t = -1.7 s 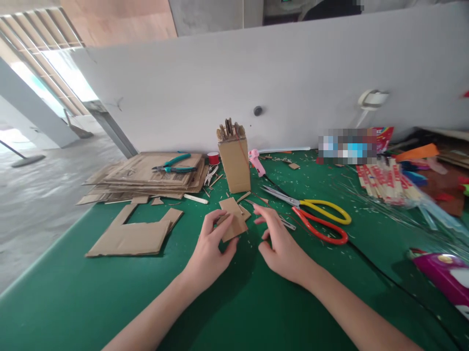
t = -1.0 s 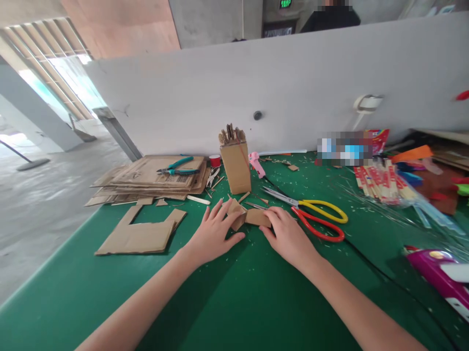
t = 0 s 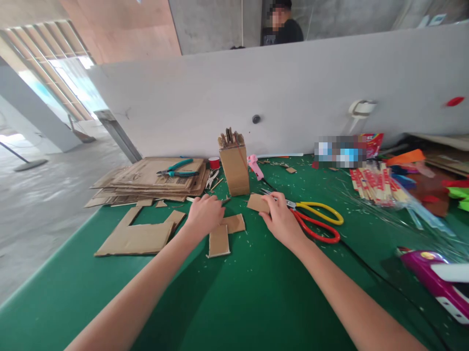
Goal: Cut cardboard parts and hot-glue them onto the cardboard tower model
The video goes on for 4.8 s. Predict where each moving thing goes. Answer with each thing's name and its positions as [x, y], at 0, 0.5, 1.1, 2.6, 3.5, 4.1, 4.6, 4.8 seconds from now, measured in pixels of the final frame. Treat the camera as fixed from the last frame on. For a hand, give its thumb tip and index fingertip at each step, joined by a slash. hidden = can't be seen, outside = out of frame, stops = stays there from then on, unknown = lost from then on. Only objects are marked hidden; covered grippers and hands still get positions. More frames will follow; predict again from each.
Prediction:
squarish cardboard piece: [258, 203] [249, 207] [238, 205] [238, 205] [238, 205] [238, 205] [238, 205] [235, 210]
rectangular cardboard piece: [219, 240] [219, 240] [219, 240] [195, 224] hidden hidden hidden hidden
rectangular cardboard piece: [234, 223] [234, 223] [234, 223] [209, 218] hidden hidden hidden hidden
metal utility knife: hidden hidden [262, 204] [317, 178] [280, 180] [251, 201] [263, 203] [269, 204]
thin brown stick: [226, 201] hidden hidden [207, 203] stops
left hand: [224, 206]/[220, 212] [238, 204]/[239, 200] [239, 220]/[234, 207] [198, 228]/[197, 218] unknown
right hand: [264, 211]/[262, 199] [258, 215]/[253, 196] [276, 211]/[273, 213] [314, 187]/[315, 171] [290, 200]/[281, 175] [271, 219]/[252, 199] [257, 204]/[249, 196] [240, 224]/[239, 218]

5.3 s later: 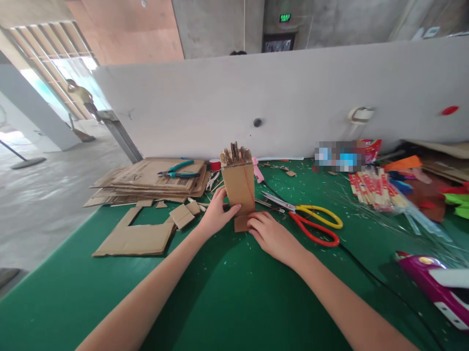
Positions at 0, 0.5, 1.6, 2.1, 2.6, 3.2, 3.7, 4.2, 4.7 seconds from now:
squarish cardboard piece: [243, 223] [241, 224] [249, 226] [246, 227] [248, 226] [257, 232] [253, 227] stops
small narrow cardboard strip: [144, 204] [144, 204] [144, 204] [142, 201] [141, 198] [259, 225] [265, 220] stops
left hand: [240, 204]/[236, 189] [240, 208]/[238, 191] [239, 233]/[242, 233] unknown
right hand: [253, 229]/[248, 229] [252, 230]/[243, 229] [259, 232]/[257, 226] [259, 229]/[261, 231] [267, 219]/[268, 224] [263, 230]/[259, 226] [268, 224]/[271, 226] [261, 231]/[258, 220] [262, 233]/[260, 222]

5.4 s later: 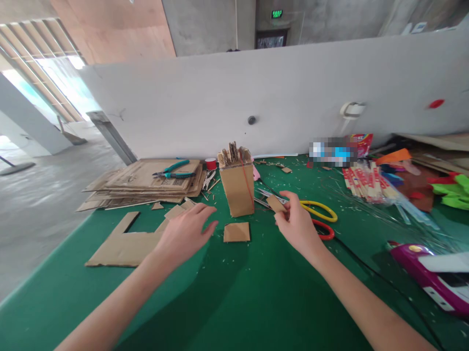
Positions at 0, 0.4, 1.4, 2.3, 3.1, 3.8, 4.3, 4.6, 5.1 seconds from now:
large notched cardboard sheet: [128, 248] [135, 249] [184, 309] [205, 333] [209, 325] [213, 334] stops
small narrow cardboard strip: [276, 204] [232, 236] [251, 218] [243, 262] [244, 257] stops
left hand: [215, 221]/[216, 213] [135, 227]/[119, 225] [181, 245]/[187, 233] [230, 266]/[241, 256] [232, 264]/[240, 262] [232, 266]/[237, 260] [232, 268]/[238, 261] stops
right hand: [280, 212]/[279, 195] [246, 242]/[230, 241] [257, 231]/[251, 231] [254, 275]/[254, 264] [253, 263]/[248, 259] [274, 214]/[271, 218] [264, 205]/[267, 208] [264, 204]/[266, 204] [235, 235]/[240, 241]

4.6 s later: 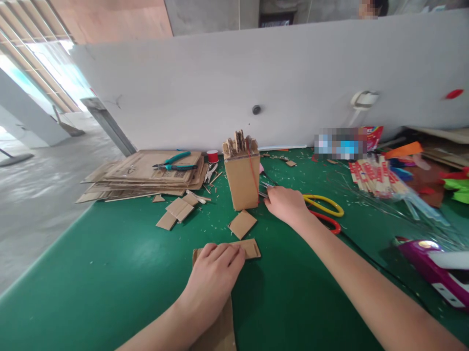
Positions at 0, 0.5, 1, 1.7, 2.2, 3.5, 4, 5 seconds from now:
rectangular cardboard piece: [180, 209] [180, 209] [180, 209] [180, 209] [180, 209] [162, 201] [158, 201] [158, 201]
rectangular cardboard piece: [191, 200] [191, 200] [191, 200] [191, 200] [191, 200] [176, 201] stops
white marker pen: [197, 197] [197, 197] [198, 198] [216, 199] [235, 214] [238, 227] stops
thin brown stick: [206, 199] [206, 199] [206, 199] [206, 199] [206, 199] [206, 199] [206, 199] [218, 168]
left hand: [237, 263]/[245, 254] [239, 264]/[244, 255] [237, 263]/[238, 265] [235, 260]/[240, 264] [237, 261]/[245, 258] [160, 208]/[160, 197] [206, 204]/[205, 199] [215, 168]/[211, 163]
right hand: [269, 197]/[271, 198] [240, 229]/[245, 234] [203, 216]/[202, 214] [218, 213]/[211, 208] [241, 235]/[229, 229] [247, 256]/[234, 242] [248, 257]/[234, 242] [251, 254]/[236, 240]

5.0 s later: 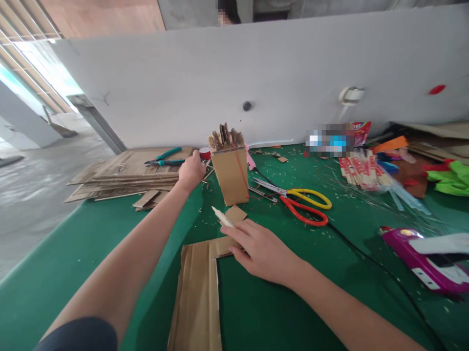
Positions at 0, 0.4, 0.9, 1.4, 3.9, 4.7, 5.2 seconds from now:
small narrow cardboard strip: hidden [230, 243] [234, 241] [234, 238] hidden [221, 243] hidden
white marker pen: [223, 217] [258, 226] [269, 227] [268, 241] [241, 225] [242, 220] [227, 228]
left hand: [205, 164]/[201, 159] [206, 228]/[210, 222] [227, 253]/[235, 248] [227, 253]/[233, 251] unknown
right hand: [236, 245]/[221, 232] [246, 226]/[245, 232] [252, 218]/[254, 226] [245, 235]/[251, 239] [224, 226]/[232, 229] [218, 219]/[228, 225] [212, 227]/[223, 231]

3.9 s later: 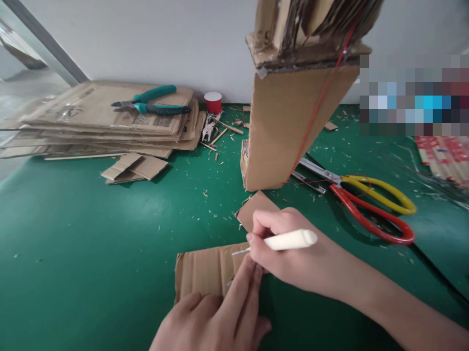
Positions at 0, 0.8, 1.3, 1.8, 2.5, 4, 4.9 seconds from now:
large notched cardboard sheet: [204, 277] [204, 277] [204, 277] [204, 277] [204, 277] [204, 277] outside
small narrow cardboard strip: hidden [242, 263] hidden hidden [245, 265] [221, 232] [208, 229]
white marker pen: [284, 241] [300, 243] [262, 250] [245, 261] [322, 257] [211, 192] [211, 192]
right hand: [251, 239]/[269, 251] [249, 238]/[268, 249] [232, 246]/[257, 260] [229, 262]/[250, 271] [241, 243]/[259, 247] unknown

